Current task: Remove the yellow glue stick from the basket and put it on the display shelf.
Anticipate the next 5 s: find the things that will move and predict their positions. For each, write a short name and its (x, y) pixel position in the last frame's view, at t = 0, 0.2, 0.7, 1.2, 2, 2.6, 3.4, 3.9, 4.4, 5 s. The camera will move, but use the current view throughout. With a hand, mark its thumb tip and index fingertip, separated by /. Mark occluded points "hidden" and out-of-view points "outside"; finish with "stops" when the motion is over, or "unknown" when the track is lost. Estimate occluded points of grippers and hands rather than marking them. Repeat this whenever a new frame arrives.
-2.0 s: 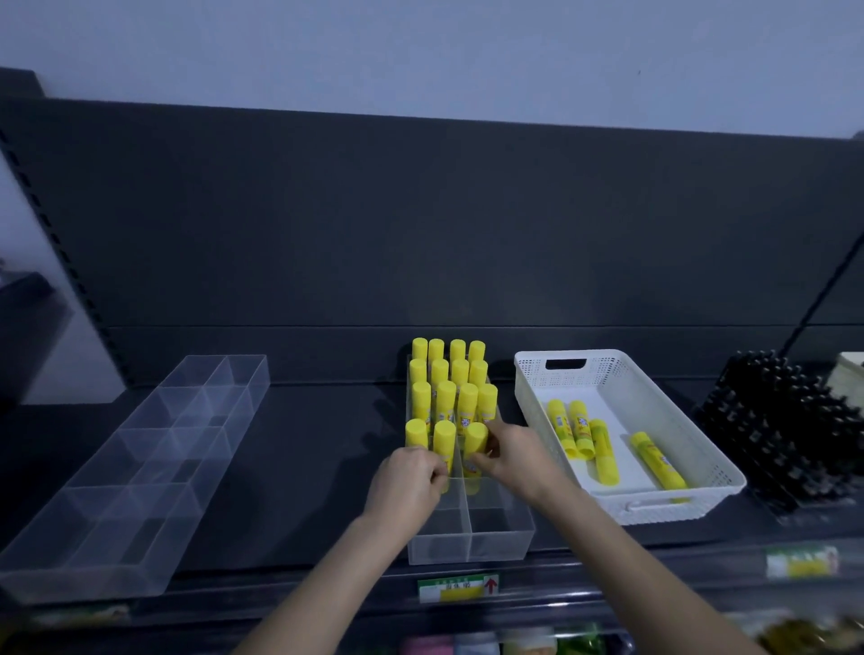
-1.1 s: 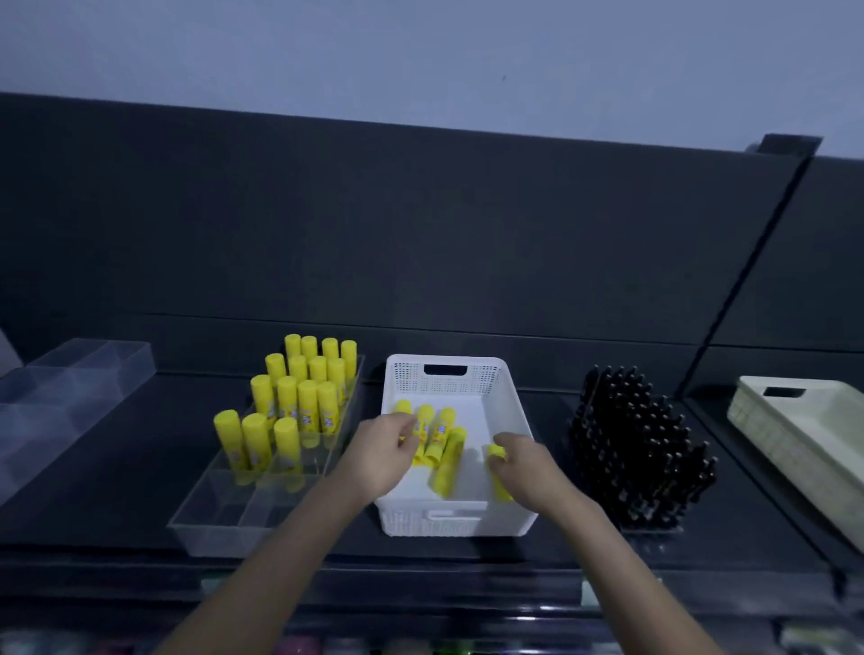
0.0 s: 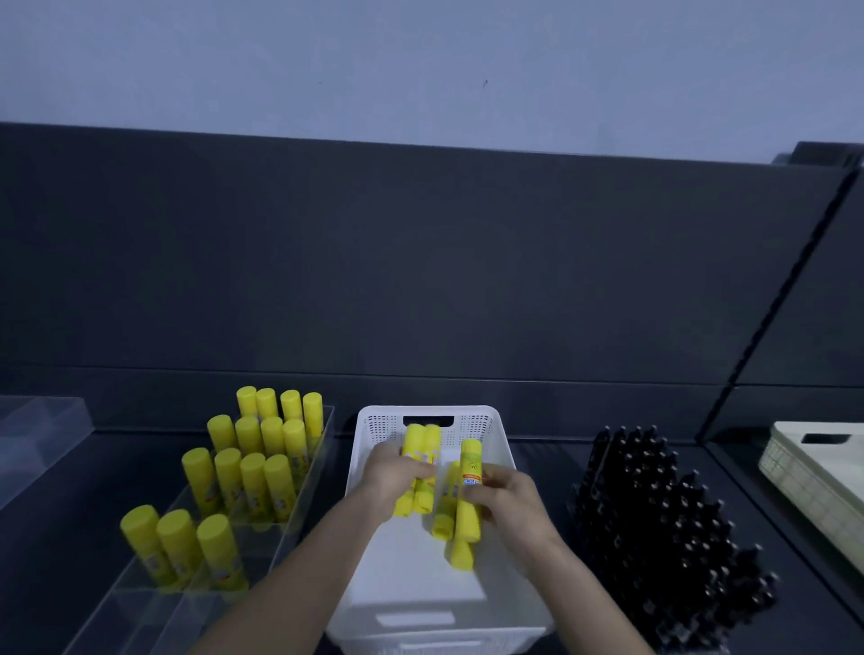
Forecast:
yellow glue stick: (409, 469) (394, 475) (180, 557) outside outside (16, 604) outside (22, 633) (131, 617) (144, 618)
yellow glue stick: (427, 467) (418, 459) (224, 529) (46, 565) (38, 566) (57, 587) (102, 622) (11, 569) (100, 625) (100, 624)
yellow glue stick: (470, 489) (483, 504) (367, 586) (243, 541) (240, 561) (243, 553) (246, 544) stops
left hand: (436, 474)/(431, 469) (427, 461)/(425, 456) (233, 542)/(228, 520) (58, 581)/(49, 557) (51, 577)/(44, 557) (68, 603)/(63, 575) (4, 640)/(3, 619) (36, 647)/(24, 613) outside/(134, 597) outside/(131, 601)
right hand: (457, 496)/(454, 489) (462, 492)/(461, 495) (359, 541)/(349, 569) (252, 523)/(270, 495) (234, 555)/(259, 518) (46, 559)/(82, 564) (96, 609)/(125, 589) (5, 598)/(34, 602) (124, 599)/(145, 576) (124, 606)/(162, 570)

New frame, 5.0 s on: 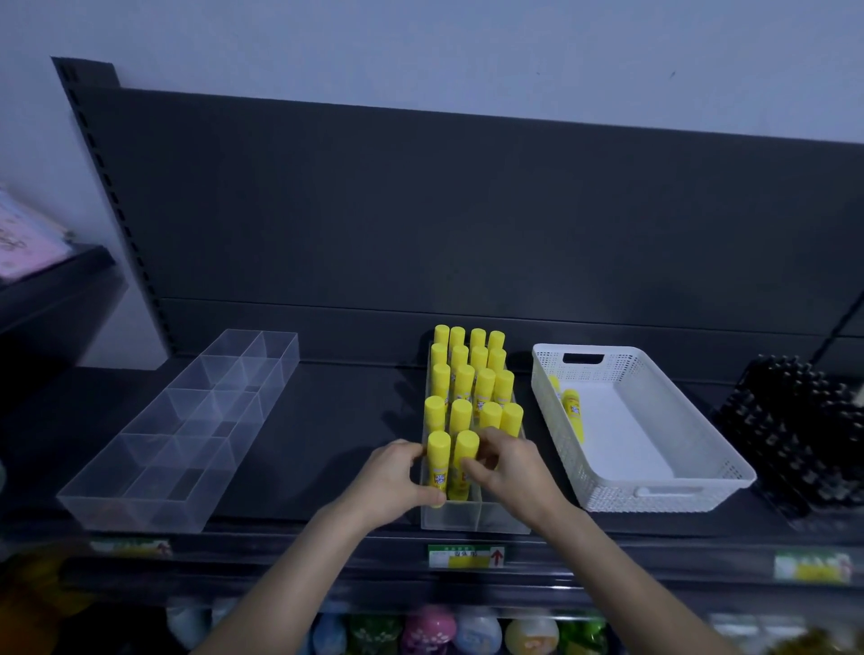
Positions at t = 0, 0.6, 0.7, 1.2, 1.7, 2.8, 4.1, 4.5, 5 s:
yellow glue stick: (555, 386) (555, 386) (555, 386) (555, 386) (570, 414) (592, 382) (442, 458) (495, 458) (542, 439)
yellow glue stick: (572, 413) (572, 413) (572, 413) (572, 413) (572, 413) (630, 399) (491, 472) stops
left hand: (451, 491)/(439, 459) (467, 422)/(460, 389) (496, 404)/(491, 380) (591, 391)/(607, 396) (586, 399)/(574, 395) (594, 377)/(592, 372) (451, 457)/(451, 432) (500, 460)/(503, 434) (419, 395)/(417, 375)
right hand: (457, 454)/(462, 438) (559, 423)/(556, 407) (599, 416)/(594, 402) (643, 413)/(633, 402) (611, 411)/(619, 421) (645, 403)/(637, 407) (483, 469)/(486, 451) (497, 427)/(498, 421) (540, 422)/(541, 422)

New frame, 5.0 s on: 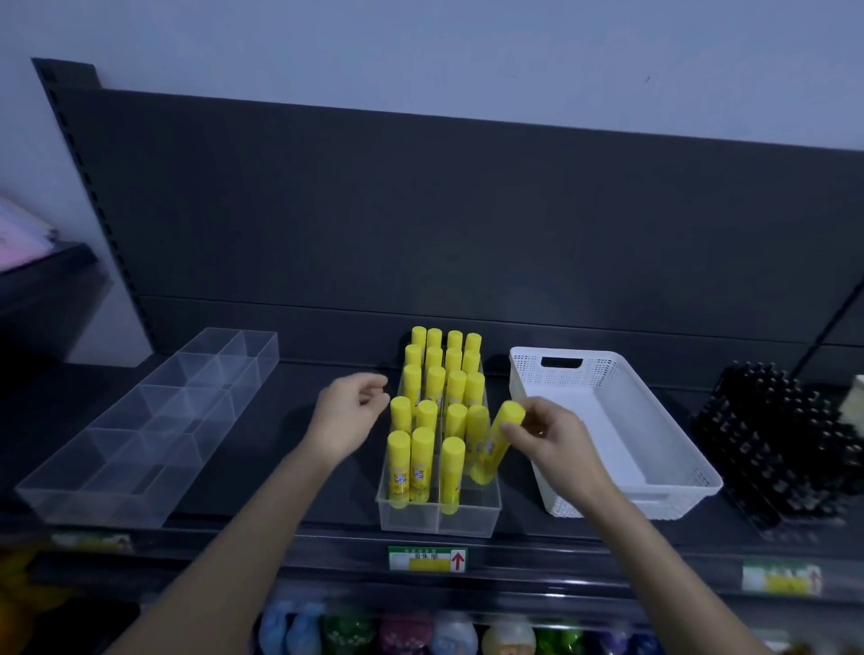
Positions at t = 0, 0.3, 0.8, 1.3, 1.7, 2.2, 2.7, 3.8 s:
yellow glue stick: (497, 442) (476, 468) (474, 471) (474, 472) (475, 478) (476, 478) (475, 477) (523, 472)
white perforated basket: (607, 429) (607, 429) (607, 429) (607, 429) (607, 429) (607, 429) (607, 429) (677, 388)
left hand: (383, 396)/(384, 376) (406, 423)/(412, 395) (407, 425)/(415, 395) (406, 403)/(413, 382) (431, 454)/(433, 430) (435, 462)/(444, 422) (449, 453)/(458, 410) (596, 400)/(625, 390)
right hand: (500, 425)/(500, 424) (475, 450)/(472, 431) (469, 457)/(469, 438) (470, 460)/(472, 440) (473, 462)/(474, 446) (473, 463)/(475, 443) (478, 465)/(483, 436) (781, 437)/(747, 430)

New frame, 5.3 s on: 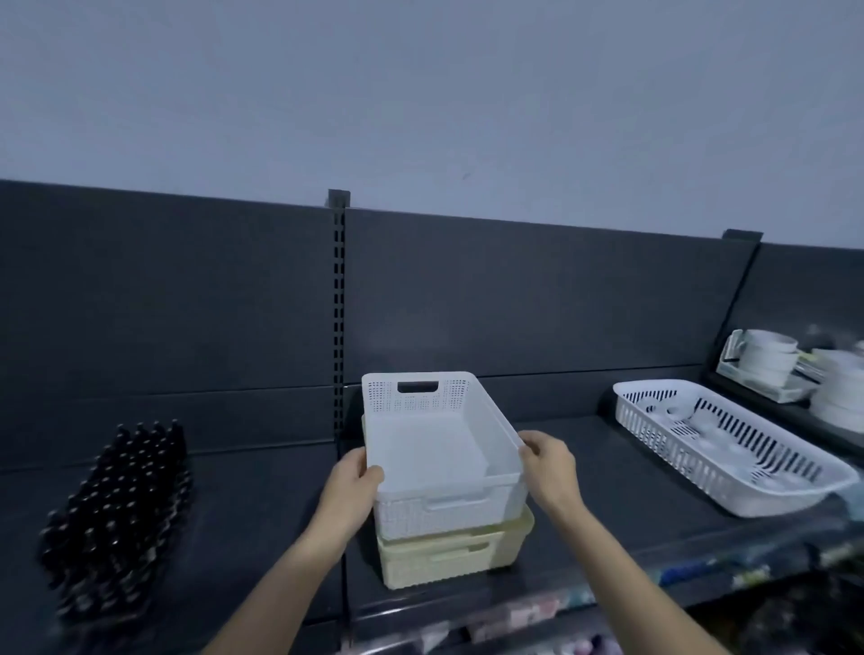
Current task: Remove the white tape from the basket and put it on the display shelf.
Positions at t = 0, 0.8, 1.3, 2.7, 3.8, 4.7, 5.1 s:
white perforated basket: (439, 452) (545, 443) (545, 443) (545, 443) hidden hidden hidden
white slotted basket: (726, 443) (726, 443) (729, 448) (737, 522) hidden hidden outside
left hand: (376, 472)/(394, 451) (686, 443)/(663, 426) (712, 444)/(698, 444) (841, 590)/(844, 566) unknown
right hand: (528, 457)/(517, 461) (768, 488)/(778, 496) (816, 446)/(810, 438) (788, 444)/(785, 447) outside unknown

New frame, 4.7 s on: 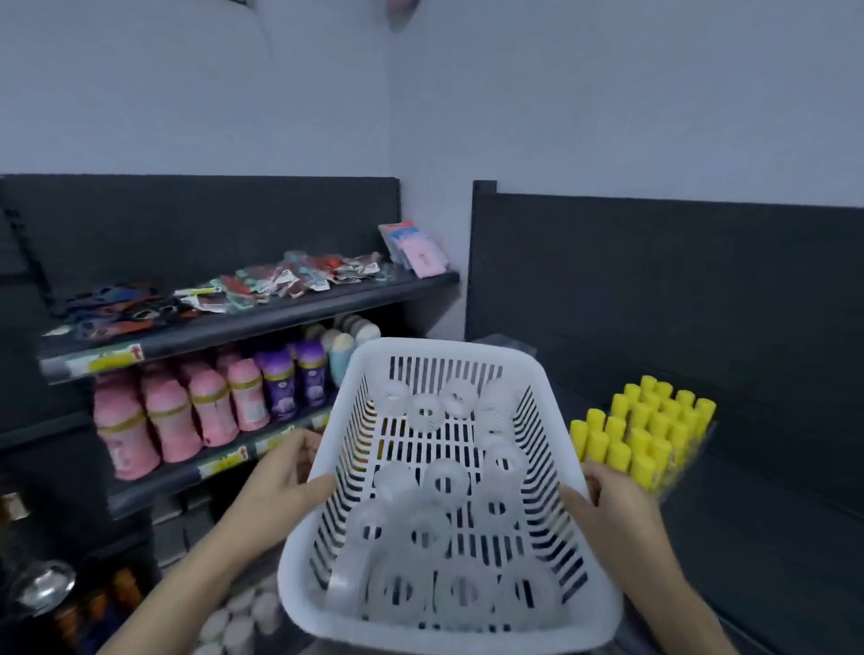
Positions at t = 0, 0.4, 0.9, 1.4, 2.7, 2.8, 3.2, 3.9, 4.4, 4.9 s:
white slotted basket: (445, 497) (481, 406) (513, 379) (508, 386) (531, 390) stops
white tape roll: (497, 400) (497, 400) (497, 400) (497, 400) (497, 400) (497, 400) (637, 483) (604, 480) (590, 475) (535, 372)
white tape roll: (391, 398) (391, 398) (391, 398) (391, 398) (484, 307) (488, 310) (504, 322) (529, 341) (492, 290) (432, 273)
white tape roll: (425, 412) (425, 412) (425, 412) (425, 412) (425, 412) (425, 412) (533, 341) (530, 345) (489, 292) (434, 278)
left hand: (339, 485)/(333, 461) (412, 384)/(413, 374) (461, 361)/(462, 358) (464, 362)/(463, 358) (518, 353)/(527, 350) (529, 356)/(539, 354) (550, 377)/(555, 374) (539, 387)/(543, 373) (512, 344)/(526, 321) (456, 325)/(457, 307)
right hand: (565, 481)/(564, 494) (568, 408)/(566, 418) (585, 386)/(581, 394) (574, 405)/(568, 401) (561, 393)/(570, 394) (566, 390)/(583, 385) (565, 381)/(587, 371) (553, 389)/(564, 397) (550, 397)/(558, 398) (488, 327)/(500, 317)

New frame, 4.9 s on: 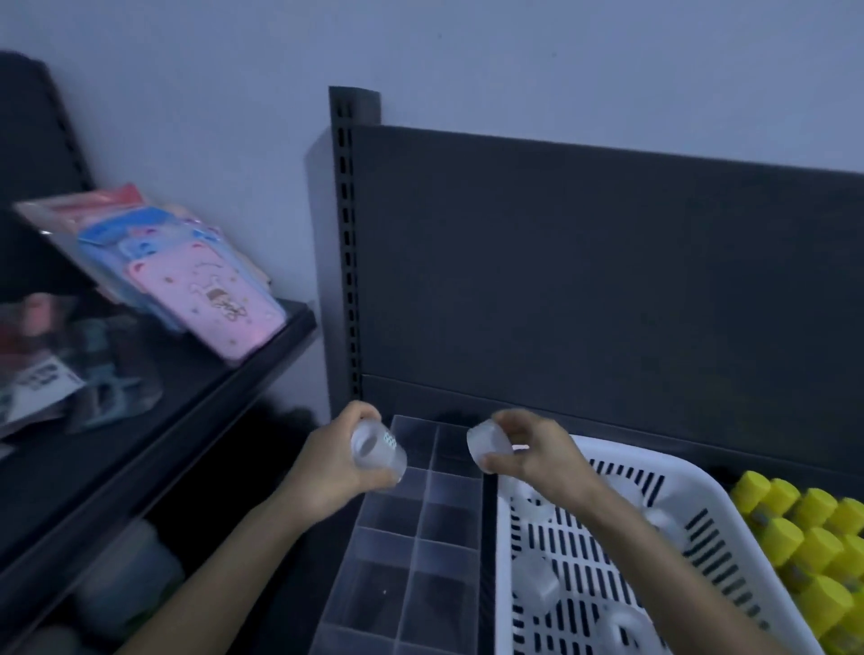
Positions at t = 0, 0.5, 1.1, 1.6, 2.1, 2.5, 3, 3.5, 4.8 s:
white tape roll: (489, 444) (403, 448) (409, 459) (414, 467) stops
white tape roll: (371, 444) (330, 448) (391, 433) (363, 441) (371, 431) (412, 439) (422, 449) stops
white tape roll: (387, 462) (343, 457) (419, 447) (462, 436) (451, 467) stops
white tape roll: (620, 493) (620, 493) (620, 493) (620, 493) (620, 493) (620, 493) (629, 497) (637, 501) (599, 533)
white tape roll: (663, 529) (663, 529) (663, 529) (663, 529) (663, 529) (663, 529) (664, 532) (665, 534) (623, 535)
left hand: (401, 478)/(386, 429) (349, 476)/(336, 435) (413, 468)/(403, 421) (385, 466)/(386, 422) (391, 459)/(379, 425) (403, 457)/(401, 439) (425, 441)/(422, 415) (618, 501)/(633, 471) (604, 610)/(615, 543)
right hand: (477, 460)/(482, 421) (411, 452)/(409, 428) (403, 474)/(403, 410) (465, 448)/(467, 412) (458, 466)/(462, 447) (498, 445)/(493, 432) (595, 491)/(588, 481) (692, 549)/(681, 521) (631, 544)/(626, 498)

